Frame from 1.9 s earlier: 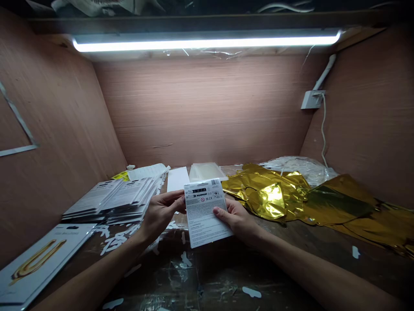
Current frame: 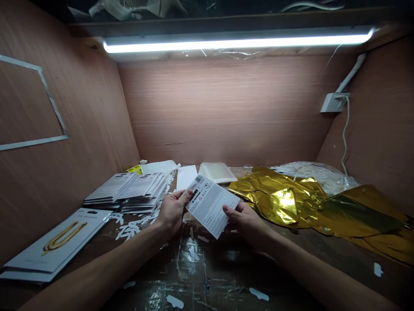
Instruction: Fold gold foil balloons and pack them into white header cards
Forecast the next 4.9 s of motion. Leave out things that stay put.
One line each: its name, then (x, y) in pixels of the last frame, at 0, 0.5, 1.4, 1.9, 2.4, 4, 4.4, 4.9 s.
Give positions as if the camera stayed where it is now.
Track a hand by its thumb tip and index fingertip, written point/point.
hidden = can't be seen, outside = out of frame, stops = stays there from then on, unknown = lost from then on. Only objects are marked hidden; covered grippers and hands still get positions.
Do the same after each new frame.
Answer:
white printed header card: (211, 205) (211, 214) (251, 178) (231, 189) (215, 211) hidden (219, 206) (219, 214)
clear plastic sleeve: hidden hidden (219, 169) (206, 159) (198, 164) (198, 154) (194, 163) (189, 171)
left hand: (196, 190)/(197, 191) (195, 203)/(199, 199) (223, 171)/(213, 172) (204, 159)/(202, 162) (195, 165)/(196, 166) (204, 157)/(201, 158) (193, 168)/(192, 165) (190, 185)/(188, 185)
right hand: (222, 206)/(217, 209) (221, 212)/(223, 224) (253, 181)/(250, 185) (236, 193)/(236, 196) (224, 212)/(222, 213) unknown

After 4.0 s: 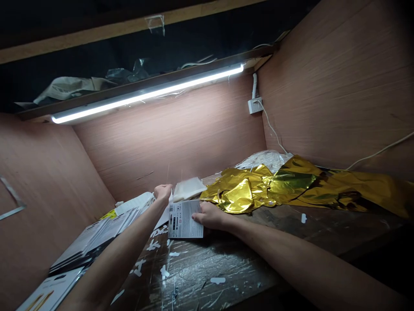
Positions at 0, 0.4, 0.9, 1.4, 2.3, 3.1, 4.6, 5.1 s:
white printed header card: hidden (183, 220) (181, 227) (185, 211) (173, 210) (179, 204) (173, 204) (171, 205)
clear plastic sleeve: (166, 180) (160, 189) (151, 199) (153, 198) (143, 205) (148, 205) (137, 198) (138, 193)
left hand: (171, 181)/(170, 182) (160, 195)/(158, 192) (155, 211)/(152, 211) (157, 214)/(165, 209) (160, 217)/(163, 215) (156, 211)/(167, 212) (161, 218)/(165, 210) (160, 216)/(164, 209)

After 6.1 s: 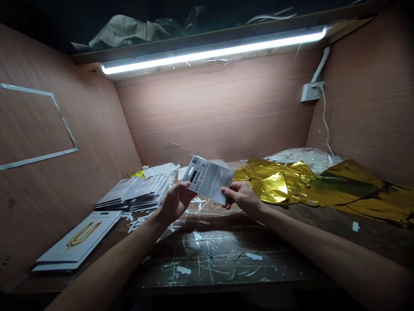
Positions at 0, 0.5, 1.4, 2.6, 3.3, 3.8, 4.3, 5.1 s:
white printed header card: (208, 180) (205, 181) (201, 180) (199, 184) (198, 184) (198, 186) stops
clear plastic sleeve: (180, 163) (185, 170) (200, 180) (200, 185) (200, 186) (200, 188) stops
left hand: (193, 185)/(198, 177) (195, 180)/(197, 178) (198, 181)/(197, 178) (200, 186)/(202, 183) (194, 184)/(195, 181) (197, 185)/(198, 184) stops

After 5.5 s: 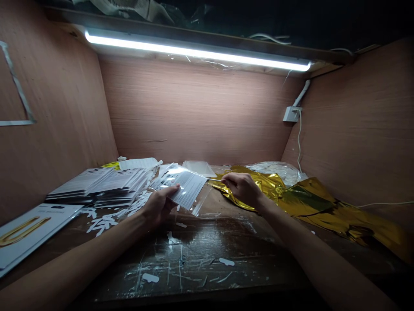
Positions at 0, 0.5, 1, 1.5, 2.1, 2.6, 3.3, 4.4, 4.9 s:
white printed header card: (180, 187) (182, 189) (186, 195) (189, 192) (188, 195) (193, 195) (190, 195) (195, 205) (196, 208)
clear plastic sleeve: (182, 188) (184, 190) (187, 198) (189, 194) (188, 197) (193, 196) (191, 196) (195, 205) (196, 208)
left hand: (181, 188)/(182, 188) (182, 189)/(183, 189) (188, 192)/(190, 191) (188, 200)/(189, 197) (197, 211)/(192, 212) (198, 212)/(190, 214) (198, 215)/(190, 213) (193, 217)/(189, 216) (183, 222)/(188, 221)
right hand: (222, 181)/(221, 186) (219, 188)/(213, 184) (213, 199)/(207, 195) (213, 201)/(206, 205) (190, 220)/(186, 223) (200, 221)/(195, 222) (197, 221)/(193, 223) (204, 215)/(206, 223) (207, 218)/(208, 217)

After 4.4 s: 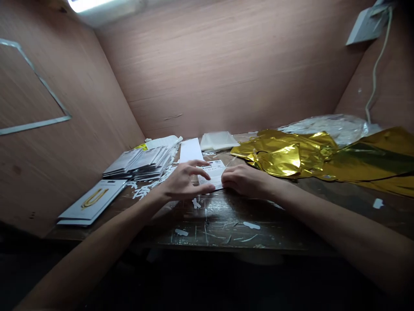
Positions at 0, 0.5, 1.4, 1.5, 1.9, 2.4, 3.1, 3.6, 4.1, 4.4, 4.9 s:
white printed header card: (212, 175) (214, 177) (210, 178) (207, 178) (85, 164) (91, 200) (78, 213) (94, 200) (85, 203) stops
clear plastic sleeve: (212, 175) (214, 177) (210, 178) (207, 178) (85, 164) (91, 200) (78, 213) (94, 200) (85, 203) stops
left hand: (212, 185)/(208, 185) (205, 190)/(209, 190) (208, 173)/(199, 161) (202, 173)/(195, 159) (72, 174)/(87, 160) (97, 216)/(83, 220) (83, 203)/(87, 204) (99, 211)/(90, 213) (147, 170)/(143, 166) (220, 169)/(217, 166) (228, 160)/(226, 160)
right hand: (224, 183)/(227, 191) (228, 186)/(229, 185) (226, 194)/(226, 195) (225, 193)/(222, 195) (179, 193)/(173, 193) (107, 207)/(100, 208) (107, 210)/(103, 206) (123, 206)/(114, 205) (338, 120)/(332, 123) unknown

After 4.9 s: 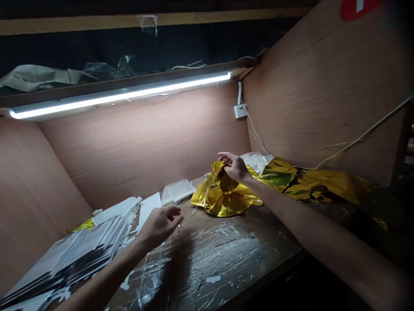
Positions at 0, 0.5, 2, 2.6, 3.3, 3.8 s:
gold foil balloon: (223, 192) (216, 208) (183, 240) (191, 241) (190, 256) (184, 253)
left hand: (184, 216)/(184, 216) (192, 205)/(194, 195) (158, 244)/(158, 240) (154, 240)/(159, 229) (157, 246)/(159, 230) (157, 265)/(160, 229)
right hand: (225, 168)/(219, 155) (200, 173)/(190, 163) (197, 248)/(198, 256) (200, 221)/(184, 200) outside/(189, 278) (205, 256)/(207, 260)

